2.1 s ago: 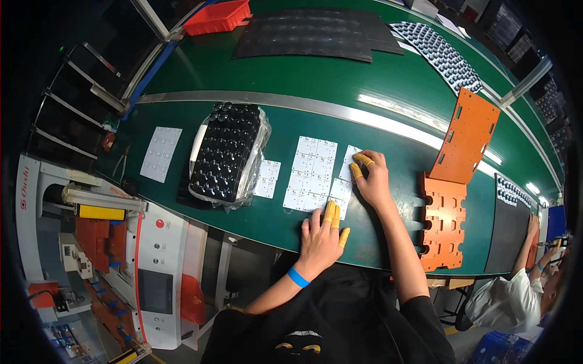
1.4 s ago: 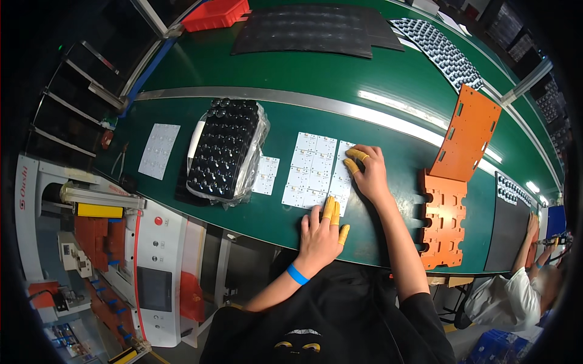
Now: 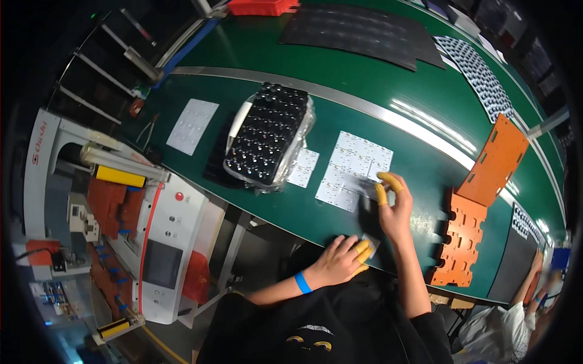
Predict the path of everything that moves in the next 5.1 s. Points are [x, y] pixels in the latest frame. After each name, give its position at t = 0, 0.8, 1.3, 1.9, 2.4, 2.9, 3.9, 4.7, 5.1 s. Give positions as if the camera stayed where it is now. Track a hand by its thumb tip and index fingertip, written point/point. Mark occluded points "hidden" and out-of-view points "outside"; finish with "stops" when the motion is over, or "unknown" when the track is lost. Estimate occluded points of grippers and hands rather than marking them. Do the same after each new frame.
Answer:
small white circuit board: [367, 246] [316, 230] [354, 207] [391, 232] [394, 243] [399, 246] [405, 261] [399, 231] [393, 230]
orange hinged jig: [472, 202] [472, 202] [472, 202] [472, 202] [472, 202] [472, 202] [472, 202] [455, 183] [444, 175]
small round black lens: hidden [277, 96] [379, 218] [387, 244] [390, 250] [392, 253] [399, 265] hidden hidden
left hand: [364, 264]/[367, 248] [317, 244]/[313, 234] [347, 218]/[350, 203] [377, 244]/[381, 228] [382, 259]/[390, 238] [382, 255]/[394, 242] [393, 271]/[404, 256] [393, 233]/[388, 231] [385, 230]/[378, 228]
right hand: [379, 187]/[380, 176] [276, 107]/[282, 94] [380, 217]/[373, 212] [382, 252]/[393, 242] [388, 255]/[394, 246] [389, 257]/[393, 250] [406, 262]/[400, 267] [438, 247]/[439, 253] [429, 243]/[432, 247]

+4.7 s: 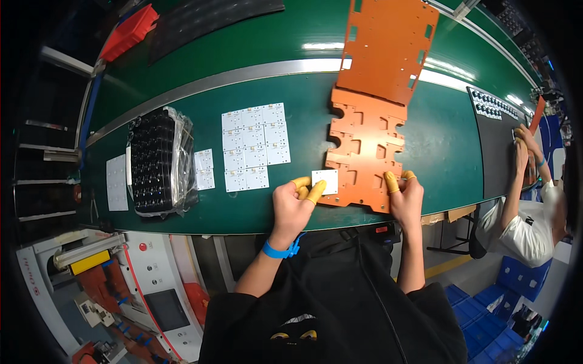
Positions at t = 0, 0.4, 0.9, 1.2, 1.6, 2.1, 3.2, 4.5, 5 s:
small white circuit board: [279, 153] [279, 153] [279, 153] [280, 154] [303, 195] [291, 229] [304, 201] [308, 181] [328, 151]
orange hinged jig: [370, 98] [349, 97] [346, 95] stops
small round black lens: hidden hidden hidden hidden hidden [156, 110] [320, 207] [318, 180] hidden
left hand: [325, 185]/[321, 184] [316, 184]/[311, 185] [334, 183]/[321, 192] [315, 180]/[298, 162] [320, 226]/[311, 207] [288, 242]/[293, 235] [307, 213]/[302, 190] [324, 178]/[313, 173] [328, 151]/[318, 160]
right hand: [391, 174]/[398, 178] [376, 175]/[384, 176] [386, 165]/[394, 164] [397, 155]/[406, 145] [206, 152]/[196, 132] [154, 118]/[157, 104] [321, 220]/[325, 202] [369, 175]/[362, 178] [383, 161]/[382, 157]

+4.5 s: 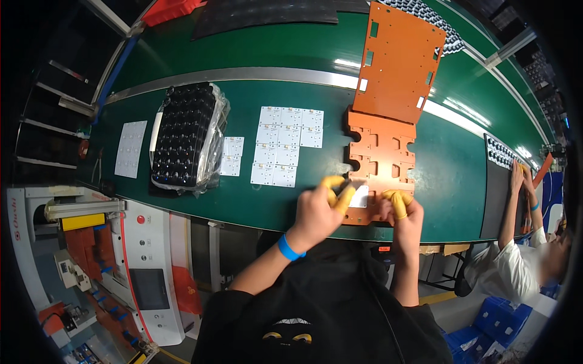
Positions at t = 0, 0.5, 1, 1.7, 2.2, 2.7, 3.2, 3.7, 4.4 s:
small white circuit board: [343, 188] [360, 166] stops
small white circuit board: [312, 136] [312, 136] [311, 138] [308, 220] [305, 235] [329, 204] [341, 204] stops
small round black lens: hidden hidden hidden hidden [238, 160] [347, 213] [348, 213] [344, 211] [341, 210]
left hand: [351, 190]/[342, 183] [354, 165]/[343, 172] [333, 165]/[323, 151] [314, 237]/[317, 224] [301, 242]/[305, 235] [323, 212]/[317, 190] [332, 214]/[331, 195] [333, 213]/[334, 196] [338, 216]/[333, 196]
right hand: [391, 195]/[383, 197] [402, 186]/[401, 182] [401, 184]/[402, 180] [183, 105]/[179, 98] [230, 171]/[232, 148] [348, 222]/[356, 203] [345, 222]/[357, 210] [344, 220]/[354, 211] [346, 218]/[349, 206]

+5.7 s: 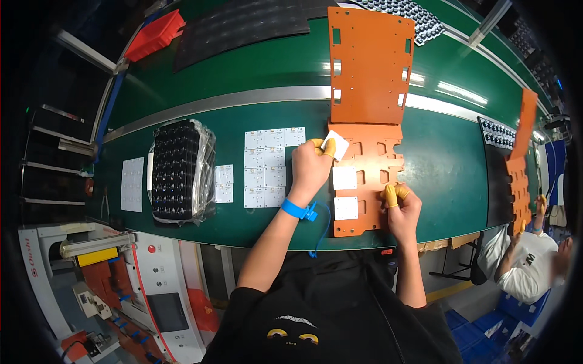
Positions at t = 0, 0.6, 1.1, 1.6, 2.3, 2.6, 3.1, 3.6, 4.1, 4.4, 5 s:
small white circuit board: [295, 136] [295, 136] [295, 136] [295, 136] [295, 136] [295, 136] [295, 136] [316, 211] [301, 240] [274, 245] [234, 226]
left hand: [333, 143]/[324, 145] [337, 145]/[328, 150] [336, 149]/[331, 155] [338, 146]/[330, 149] [322, 214]/[316, 204] [325, 219]/[326, 212] [314, 171]/[308, 152] [322, 240]/[325, 221] [299, 254]/[306, 243] [278, 252]/[278, 243] [235, 233]/[233, 221]
right hand: [387, 188]/[384, 197] [380, 186]/[379, 185] [352, 159]/[352, 147] [357, 165]/[354, 150] [365, 158]/[363, 146] [366, 163]/[363, 153] [368, 166]/[364, 154] [366, 163]/[361, 151] [365, 160]/[361, 151] [268, 148]/[260, 129] [208, 177]/[204, 162]

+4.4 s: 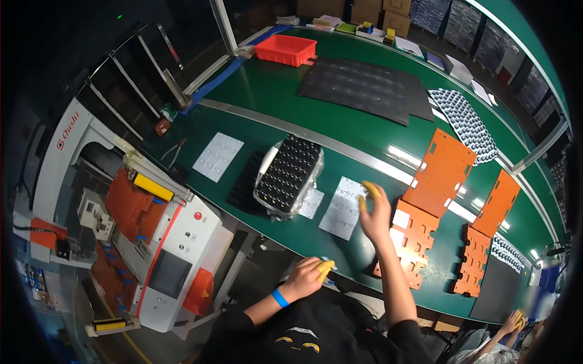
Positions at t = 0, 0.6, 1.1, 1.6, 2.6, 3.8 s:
small white circuit board: [328, 264] [310, 236] [394, 261] [402, 259] [392, 265] [390, 289]
small round black lens: hidden [324, 186] [387, 277] [395, 271] [387, 273] hidden
left hand: [326, 271]/[331, 264] [307, 242]/[308, 233] [381, 266]/[387, 257] [387, 267]/[393, 257] [382, 275]/[388, 261] [377, 293]/[389, 287]
right hand: [362, 197]/[365, 182] [324, 194]/[325, 182] [379, 284]/[393, 275] [387, 276]/[400, 272] [381, 279]/[394, 271] [388, 293]/[375, 291]

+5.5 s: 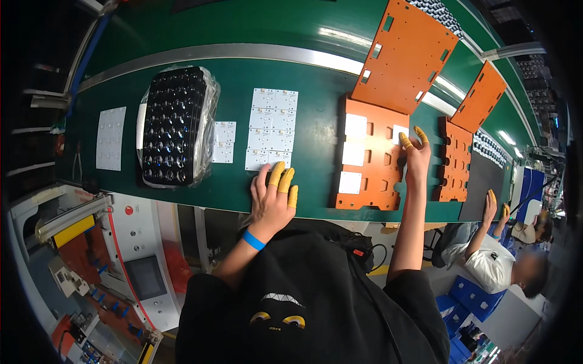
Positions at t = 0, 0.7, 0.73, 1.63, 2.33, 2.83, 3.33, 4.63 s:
small white circuit board: [279, 162] [290, 198] [290, 201] hidden hidden [278, 197] [278, 197] hidden
black perforated sheet: [173, 126] [173, 126] [173, 126] [173, 126] [173, 124] [169, 116] [182, 92] [202, 83]
left hand: [293, 188]/[289, 171] [299, 215]/[300, 202] [297, 216]/[299, 204] [297, 204]/[297, 192] [155, 177]/[148, 174] [155, 170]/[159, 165] [160, 168]/[165, 162] [161, 166]/[166, 169]
right hand: [402, 135]/[413, 129] [420, 136]/[421, 132] [420, 137]/[421, 133] [223, 170]/[226, 157] [192, 147]/[209, 155] [183, 156]/[190, 157] [195, 145]/[197, 149] [216, 122]/[211, 126]

